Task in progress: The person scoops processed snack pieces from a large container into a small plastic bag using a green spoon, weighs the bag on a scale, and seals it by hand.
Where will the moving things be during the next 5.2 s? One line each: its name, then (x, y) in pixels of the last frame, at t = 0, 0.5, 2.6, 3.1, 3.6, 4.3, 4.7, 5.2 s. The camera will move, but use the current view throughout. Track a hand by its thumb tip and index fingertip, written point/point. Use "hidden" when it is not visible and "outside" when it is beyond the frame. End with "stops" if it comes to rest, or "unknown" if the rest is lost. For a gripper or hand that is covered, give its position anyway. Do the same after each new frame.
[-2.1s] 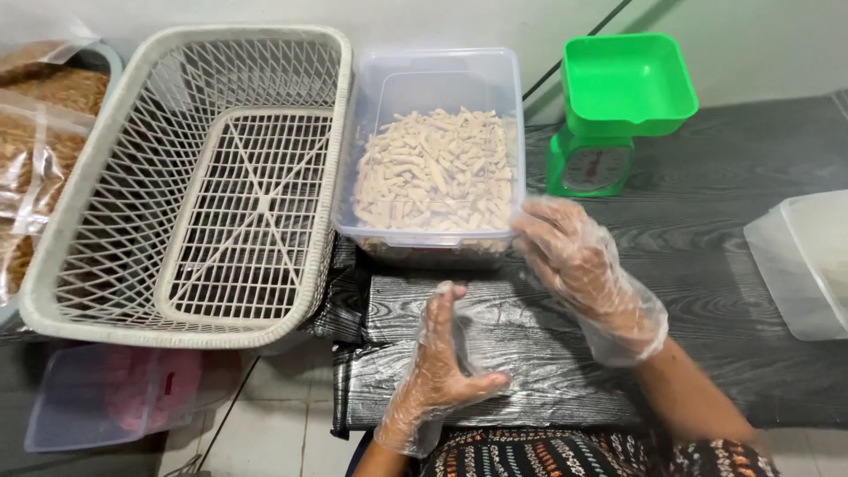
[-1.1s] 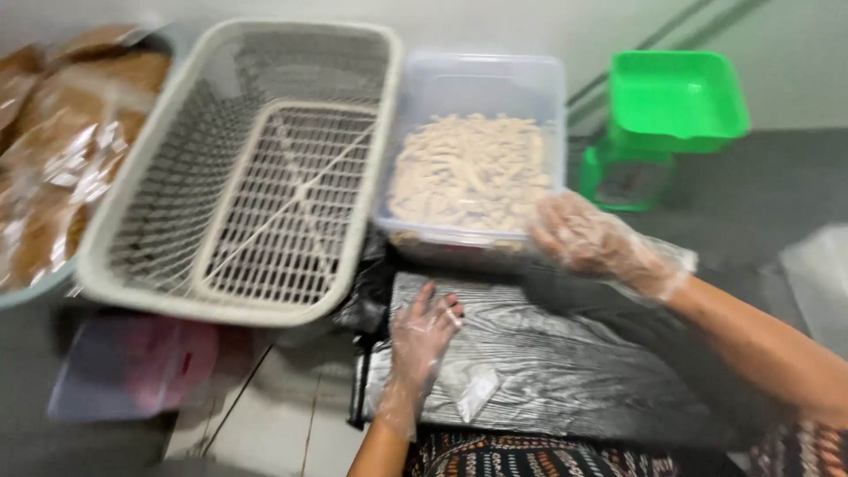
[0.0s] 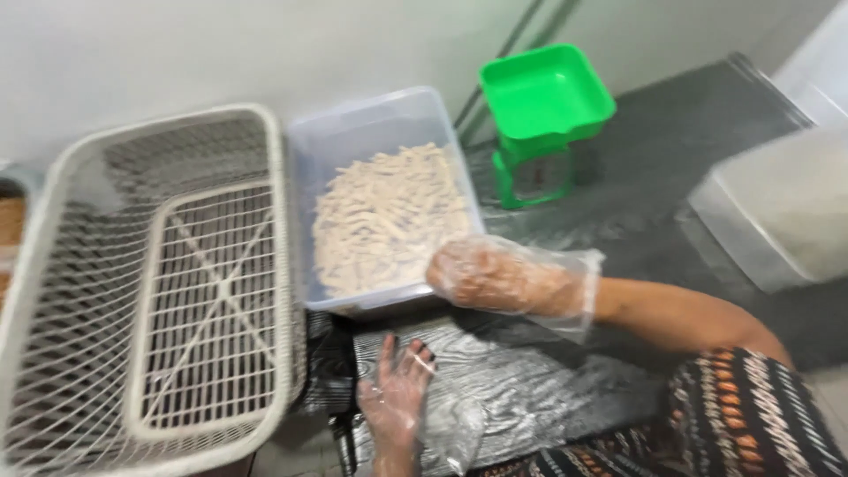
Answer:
clear plastic container of snack pieces: (384, 212) (394, 239) (414, 234) stops
translucent container lid: (384, 196) (383, 230) hidden hidden (759, 52) (731, 136) (707, 127) (692, 131)
small clear plastic bag: (453, 427) (445, 424) (462, 422) (449, 438) (535, 361) (556, 340) (557, 336) (578, 334)
left hand: (361, 382)/(391, 335) (384, 374)/(406, 359) (397, 367)/(419, 339) (407, 372)/(413, 342) (602, 435)/(597, 345) (624, 385)/(642, 312) (634, 386)/(645, 310) (597, 382)/(592, 335)
right hand: (442, 266)/(445, 276) (442, 293)/(436, 300) unknown

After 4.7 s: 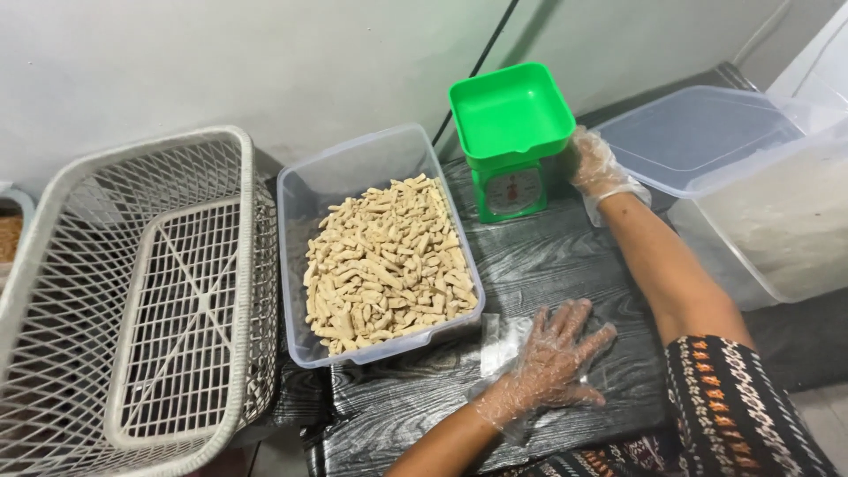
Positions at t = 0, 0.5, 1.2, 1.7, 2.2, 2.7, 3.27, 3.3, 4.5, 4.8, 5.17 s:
clear plastic container of snack pieces: (380, 254) (380, 254) (381, 247) (381, 256) (463, 303) (471, 304) (475, 362) (475, 362) (465, 318) (467, 321) (445, 304)
translucent container lid: (692, 139) (671, 142) stops
left hand: (600, 405)/(610, 328) (538, 403)/(540, 354) (342, 349)/(321, 344) (339, 365)/(321, 357) (473, 471)/(476, 461) (384, 337)/(375, 345) (425, 372)/(398, 338) (424, 371)/(396, 341) (333, 311)/(350, 284) (366, 329)/(354, 321) (337, 355)/(317, 349)
right hand: (567, 164)/(572, 141) (578, 198)/(576, 202) (468, 283)/(475, 235) (468, 288)/(465, 253) (589, 251)/(579, 223) outside/(515, 419) (601, 403)/(618, 400) (599, 404)/(616, 402) (570, 266)/(576, 305) (553, 295)/(569, 286) (568, 267)/(583, 259)

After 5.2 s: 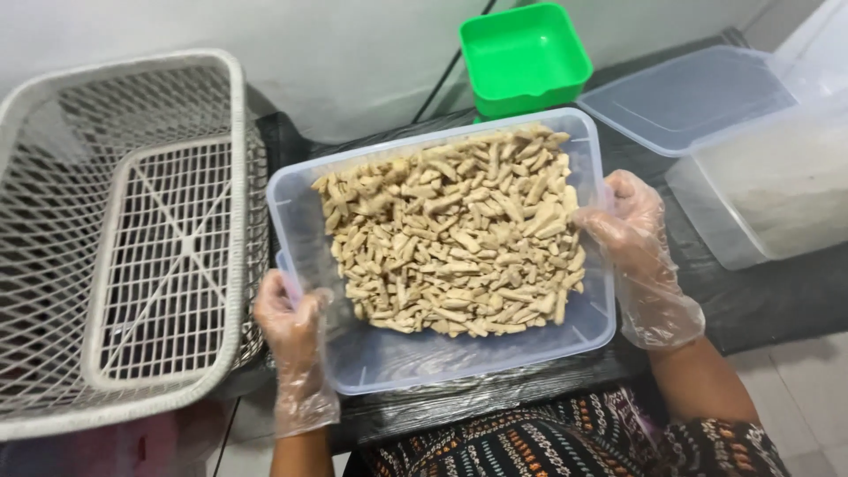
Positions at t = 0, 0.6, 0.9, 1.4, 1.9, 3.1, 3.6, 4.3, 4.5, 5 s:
clear plastic container of snack pieces: (447, 249) (445, 257) (453, 261) (463, 264) (465, 271) (454, 265) (444, 255) (403, 227) (409, 219) (408, 220)
green plastic spoon: hidden hidden hidden hidden hidden hidden hidden (382, 146) (426, 114) (507, 144)
left hand: (336, 295)/(315, 288) (342, 333)/(327, 341) (352, 350)/(340, 356) (362, 364)/(350, 375) (373, 375)/(358, 387) (370, 370)/(350, 387) (362, 346)/(336, 360) (335, 292)/(315, 294) (325, 281)/(305, 288) (314, 270)/(301, 290)
right hand: (574, 214)/(590, 207) (561, 194)/(583, 192) (571, 192)/(590, 195) (578, 199)/(599, 201) (579, 166)/(613, 144) (356, 250)/(373, 247) (368, 200)/(370, 196) (405, 123)/(408, 114) (467, 28)/(465, 29) (454, 66)/(444, 84)

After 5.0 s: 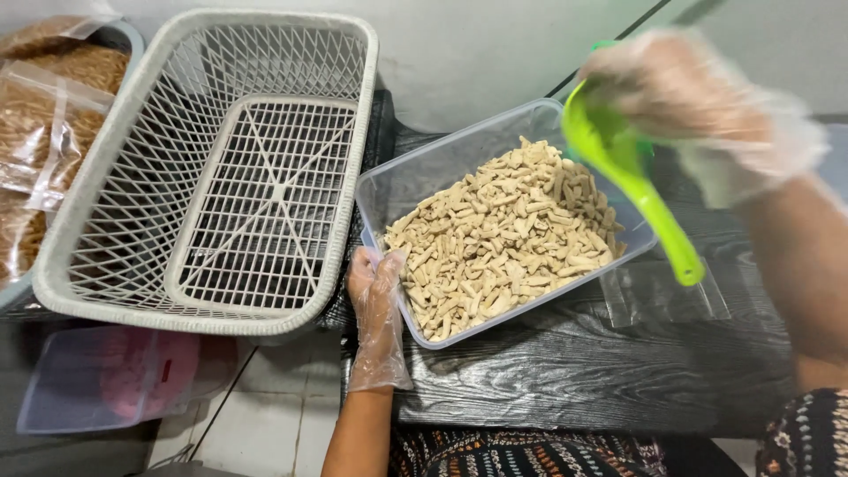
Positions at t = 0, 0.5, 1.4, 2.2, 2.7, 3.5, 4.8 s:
clear plastic container of snack pieces: (501, 228) (503, 224) (482, 258) (474, 249) (474, 235) (450, 163) (452, 150)
green plastic spoon: (629, 179) (591, 208) (545, 190) (538, 182) (537, 180) (508, 125) (508, 175)
left hand: (399, 253)/(383, 269) (398, 252)/(381, 270) (425, 346)/(419, 359) (456, 385)/(427, 337) (490, 357)/(456, 326) (489, 254)/(463, 242) (484, 245)/(463, 212)
right hand: (596, 93)/(581, 108) (587, 172)/(581, 147) (608, 157)/(626, 177) (574, 210)/(605, 205) (569, 205)/(588, 212) (530, 144)/(549, 152) (632, 212)/(636, 191)

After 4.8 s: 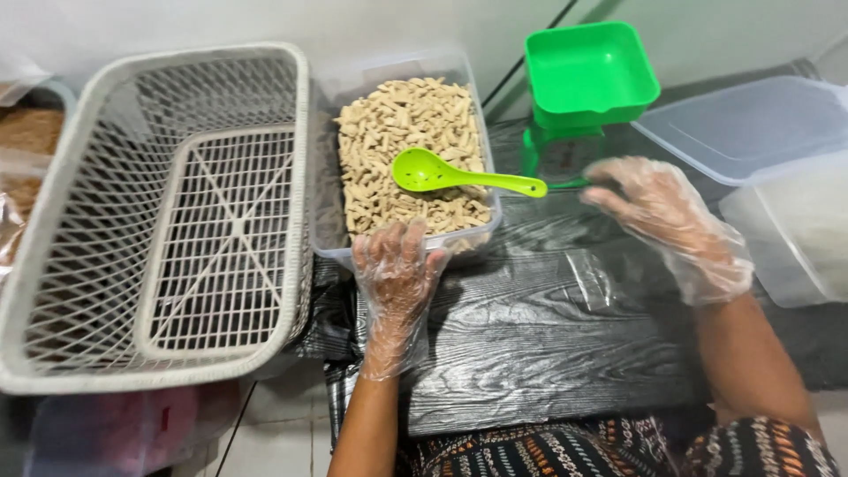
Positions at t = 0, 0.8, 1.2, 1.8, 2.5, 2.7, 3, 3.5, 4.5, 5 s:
clear plastic container of snack pieces: (404, 159) (405, 157) (405, 165) (405, 165) (405, 165) (405, 165) (405, 165) (405, 165) (405, 165) (414, 174)
small clear plastic bag: (620, 278) (549, 289) (493, 297) (477, 302) (493, 308) (491, 316) (476, 326) (413, 335) (360, 383) (371, 401)
left hand: (443, 253)/(419, 223) (447, 252)/(419, 220) (522, 350)/(514, 272) (530, 341)/(521, 260) (520, 346)/(488, 263) (523, 357)/(472, 264) (505, 363)/(473, 279) (453, 358)/(419, 297) (389, 405)/(362, 331) (406, 428)/(380, 343)
right hand: (586, 196)/(588, 174) (571, 289)/(599, 253) (552, 272)/(546, 256) (527, 290)/(527, 269) (508, 303)/(518, 280) (482, 344)/(495, 295) (488, 357)/(478, 315) (439, 319)/(423, 269) (316, 257)/(318, 207) (450, 253)/(454, 237)

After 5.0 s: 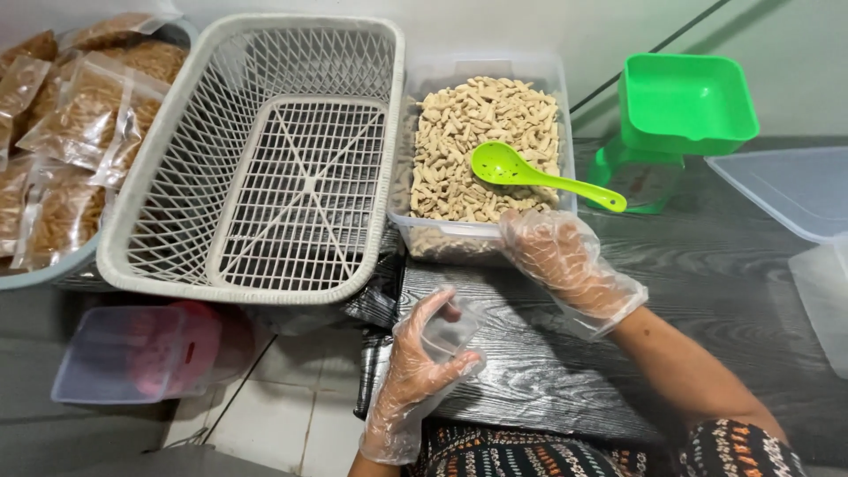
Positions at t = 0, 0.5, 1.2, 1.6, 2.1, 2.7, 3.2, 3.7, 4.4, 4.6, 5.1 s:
clear plastic container of snack pieces: (484, 156) (506, 170) stops
green plastic spoon: (538, 178) (538, 178) (538, 178) (538, 178) (559, 175) (512, 185) (543, 210) (523, 225) (538, 194) (550, 166) (534, 131)
small clear plastic bag: (448, 334) (445, 332) (470, 157) (470, 178) (467, 178) (467, 172) (467, 174) (470, 174) stops
left hand: (481, 357)/(456, 289) (480, 359)/(449, 287) (524, 190)/(458, 110) (507, 204)/(452, 137) (501, 201)/(459, 143) (500, 201)/(457, 146) (502, 199)/(459, 142) (504, 200)/(461, 142) (502, 202)/(460, 148) (498, 198)/(452, 137) (504, 200)/(451, 140)
right hand: (508, 230)/(515, 216) (540, 246)/(537, 240) (530, 250)/(545, 260) (515, 267)/(531, 243) (567, 182)/(575, 187) (522, 192)/(524, 190) (548, 210)/(554, 206) (522, 233)/(533, 229) (549, 201)/(533, 181) (562, 173)/(551, 166) (551, 125)/(544, 129)

